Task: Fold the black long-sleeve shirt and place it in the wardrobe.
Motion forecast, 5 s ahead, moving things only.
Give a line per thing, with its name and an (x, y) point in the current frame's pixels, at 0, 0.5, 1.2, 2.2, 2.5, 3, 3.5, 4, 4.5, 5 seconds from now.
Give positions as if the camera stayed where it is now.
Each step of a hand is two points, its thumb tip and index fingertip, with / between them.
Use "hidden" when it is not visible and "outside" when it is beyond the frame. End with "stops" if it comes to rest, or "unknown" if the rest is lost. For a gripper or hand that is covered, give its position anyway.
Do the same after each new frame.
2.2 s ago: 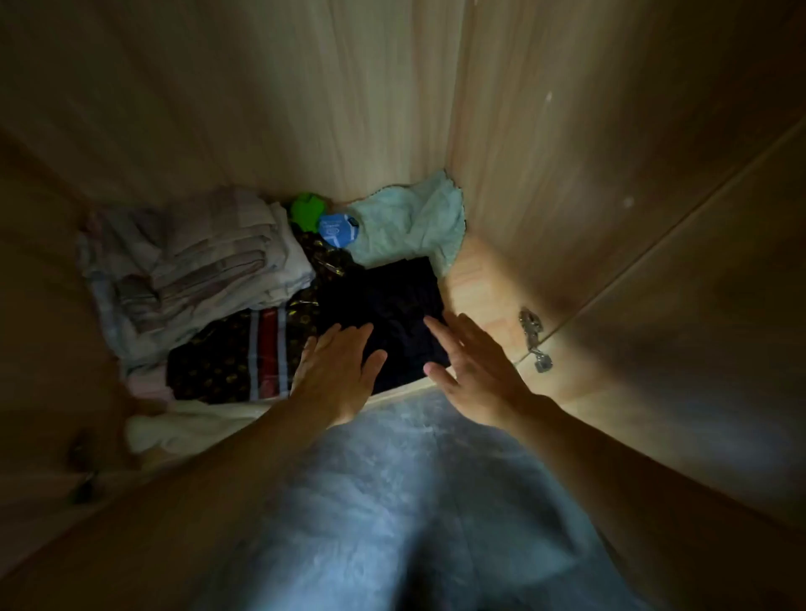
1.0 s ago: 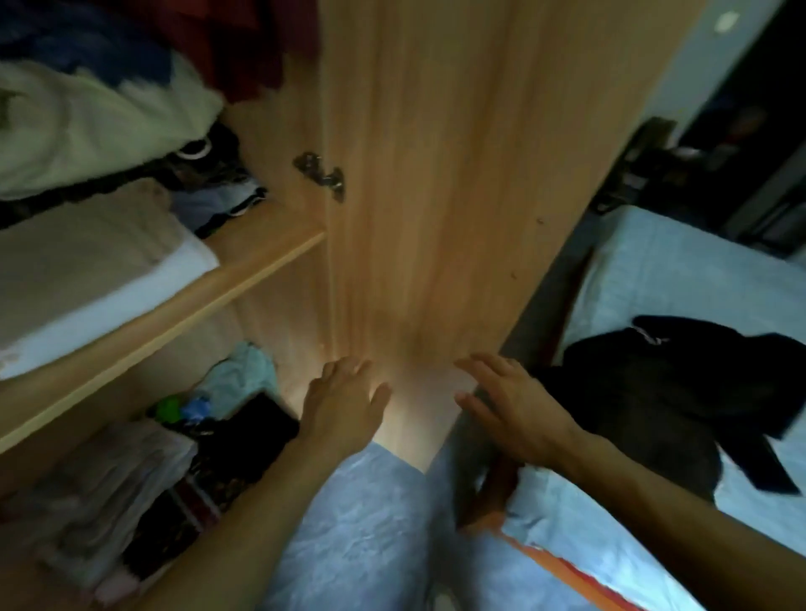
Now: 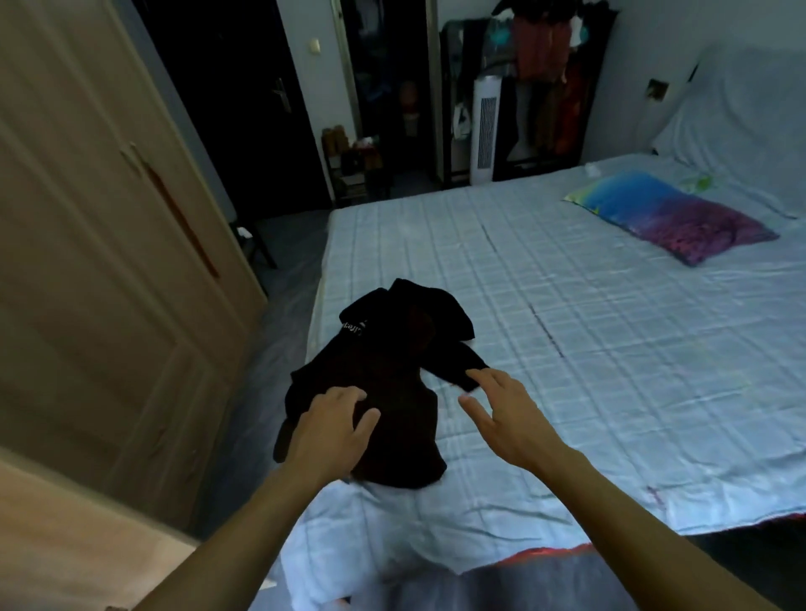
black long-sleeve shirt with white print: (403, 330) (403, 330) (403, 330) (399, 316) (412, 302) (438, 285) (538, 300) (595, 298) (510, 274) (552, 234)
left hand: (375, 407)/(363, 392) (408, 325)/(400, 312) (387, 283)/(382, 274) (388, 283)/(387, 281) (392, 244)/(392, 237) (416, 213)/(414, 203) (567, 221)/(563, 198) (625, 145)/(623, 148) (488, 96)/(490, 96) (513, 126)/(506, 123)
right hand: (461, 391)/(470, 368) (473, 330)/(481, 310) (432, 286)/(435, 273) (424, 282)/(425, 288) (438, 244)/(435, 249) (476, 204)/(471, 209) (592, 199)/(593, 211) (662, 180)/(661, 185) (572, 252)/(581, 264) (767, 106)/(739, 84)

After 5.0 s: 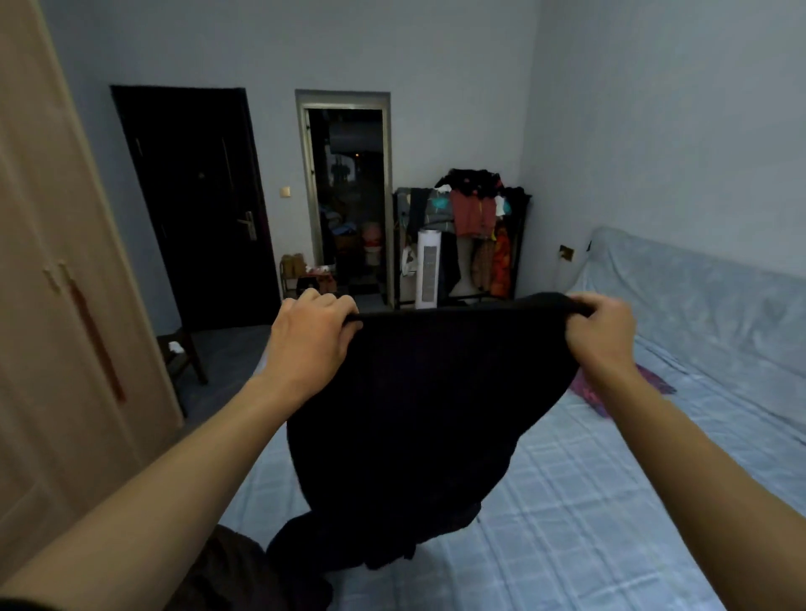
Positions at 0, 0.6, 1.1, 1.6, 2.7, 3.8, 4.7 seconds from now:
black long-sleeve shirt with white print: (403, 422) (499, 488) (477, 506) (451, 512) (422, 328) (431, 549) (431, 549)
left hand: (356, 323)/(349, 320) (438, 348)/(438, 352) (390, 401)/(396, 389) (346, 408)/(351, 401) (355, 232)/(358, 229) (371, 468)/(372, 466) (367, 454)/(368, 455)
right hand: (573, 324)/(552, 303) (626, 396)/(617, 389) (609, 441)/(601, 429) (546, 430)/(540, 419) (495, 240)/(492, 234) (528, 461)/(528, 464) (488, 464)/(487, 462)

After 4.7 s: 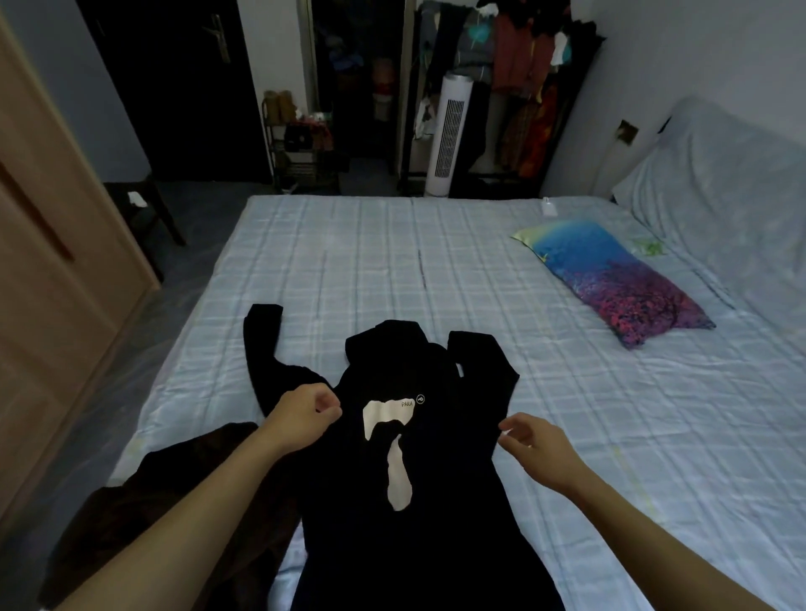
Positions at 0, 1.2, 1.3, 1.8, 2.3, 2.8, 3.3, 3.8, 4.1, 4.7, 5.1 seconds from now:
black long-sleeve shirt with white print: (409, 479) (396, 447) (398, 450) (395, 450) (395, 417) (402, 372) (413, 323) (434, 292) (439, 297) (449, 283) (441, 286)
left hand: (339, 408)/(340, 408) (358, 375)/(350, 370) (362, 375)/(353, 371) (353, 369)/(347, 367) (345, 326)/(344, 326) (336, 257)/(345, 250) (324, 182)/(336, 175) (305, 118)/(323, 109) (311, 120)/(320, 108) (458, 87)/(486, 73) (499, 93)/(504, 100)
right hand: (502, 437)/(501, 432) (424, 352)/(432, 340) (420, 355)/(429, 347) (434, 375)/(436, 373) (446, 341)/(431, 322) (466, 306)/(455, 287) (527, 237)/(516, 213) (560, 169)/(578, 150) (579, 166)/(583, 141) (509, 140)/(503, 120) (492, 162)/(492, 131)

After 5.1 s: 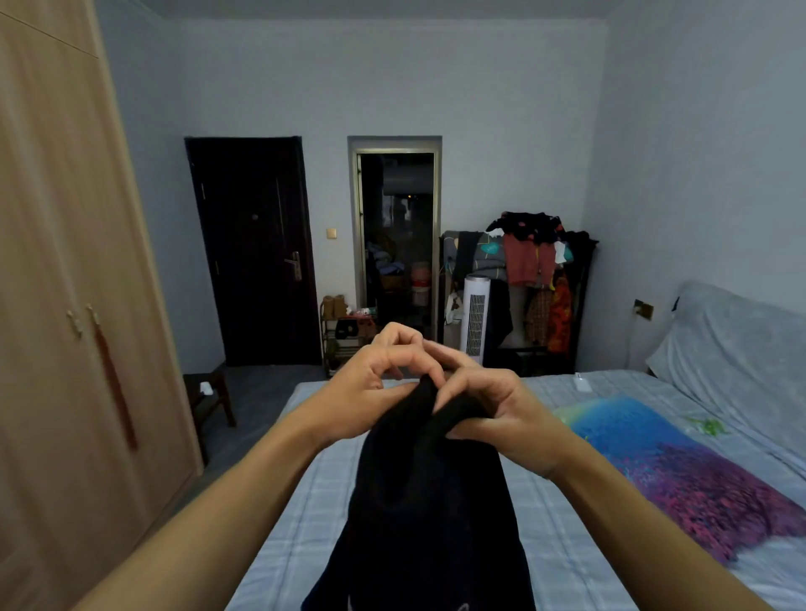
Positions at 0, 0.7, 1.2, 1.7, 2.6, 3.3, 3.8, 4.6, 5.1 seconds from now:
black long-sleeve shirt with white print: (428, 517) (429, 538) (430, 555) (407, 538) (358, 565) (417, 535) (452, 559) (422, 552) (428, 442)
left hand: (436, 386)/(444, 386) (409, 463)/(404, 389) (431, 431)/(443, 393) (399, 403)/(418, 365) (350, 413)/(355, 382) (334, 404)/(331, 370) (337, 415)/(361, 378) (356, 438)/(357, 425) (364, 369)/(371, 360)
right hand: (439, 429)/(433, 412) (435, 416)/(429, 402) (467, 455)/(491, 390) (457, 562)/(456, 501) outside/(401, 582) (516, 520)/(527, 488) (541, 518)/(555, 524) (542, 585)/(540, 567) (514, 430)/(512, 420)

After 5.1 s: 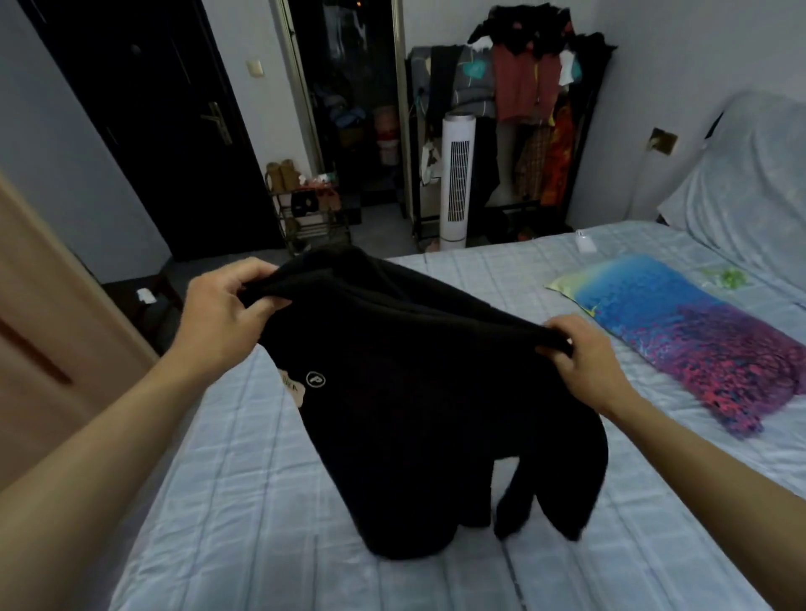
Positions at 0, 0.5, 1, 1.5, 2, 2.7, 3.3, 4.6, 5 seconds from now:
black long-sleeve shirt with white print: (416, 397) (426, 452) outside outside (419, 604) (433, 598) (462, 568) (490, 603) (515, 598)
left hand: (285, 296)/(292, 281) (294, 472)/(310, 468) outside outside outside outside/(491, 581) (587, 539)/(554, 498) outside/(646, 592) outside/(646, 574)
right hand: (545, 350)/(542, 337) (576, 452)/(548, 435) outside outside outside (528, 595)/(528, 558) (573, 570)/(603, 523) (688, 608)/(706, 589) (704, 568)/(721, 558)

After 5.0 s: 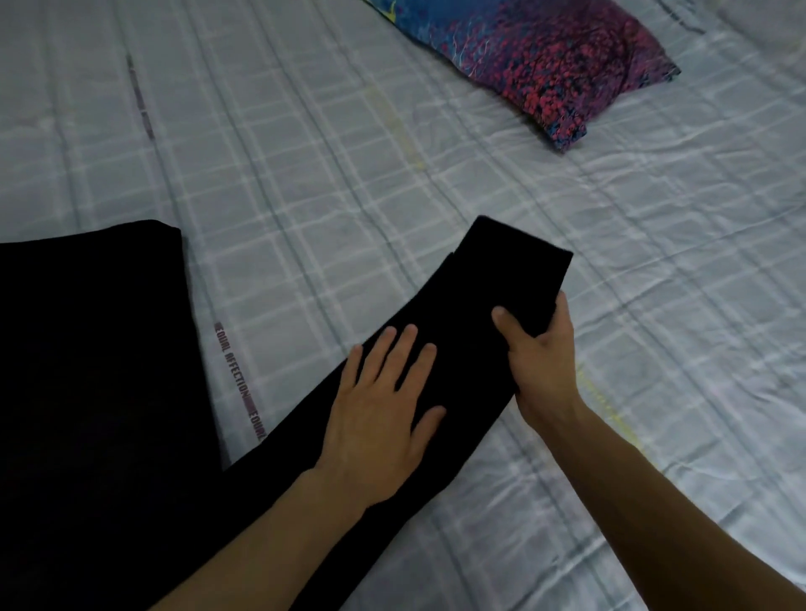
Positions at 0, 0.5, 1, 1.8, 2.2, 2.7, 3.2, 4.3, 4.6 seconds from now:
black long-sleeve shirt with white print: (151, 472) (126, 496) (69, 553) (124, 509) (111, 475) (152, 457) (188, 413) (165, 446) outside
left hand: (438, 401)/(424, 344) (344, 503)/(338, 459) (251, 501)/(240, 514) (462, 413)/(449, 342) (406, 315)/(416, 293) (372, 378)/(371, 341) (442, 348)/(436, 314) (507, 329)/(473, 281) (232, 241)/(233, 173)
right hand: (496, 310)/(518, 287) (428, 377)/(462, 358) (421, 393)/(439, 371) (464, 346)/(461, 324) (436, 261)/(476, 195) (475, 339)/(522, 309) (463, 305)/(464, 306) (516, 256)/(469, 259) (200, 213)/(241, 163)

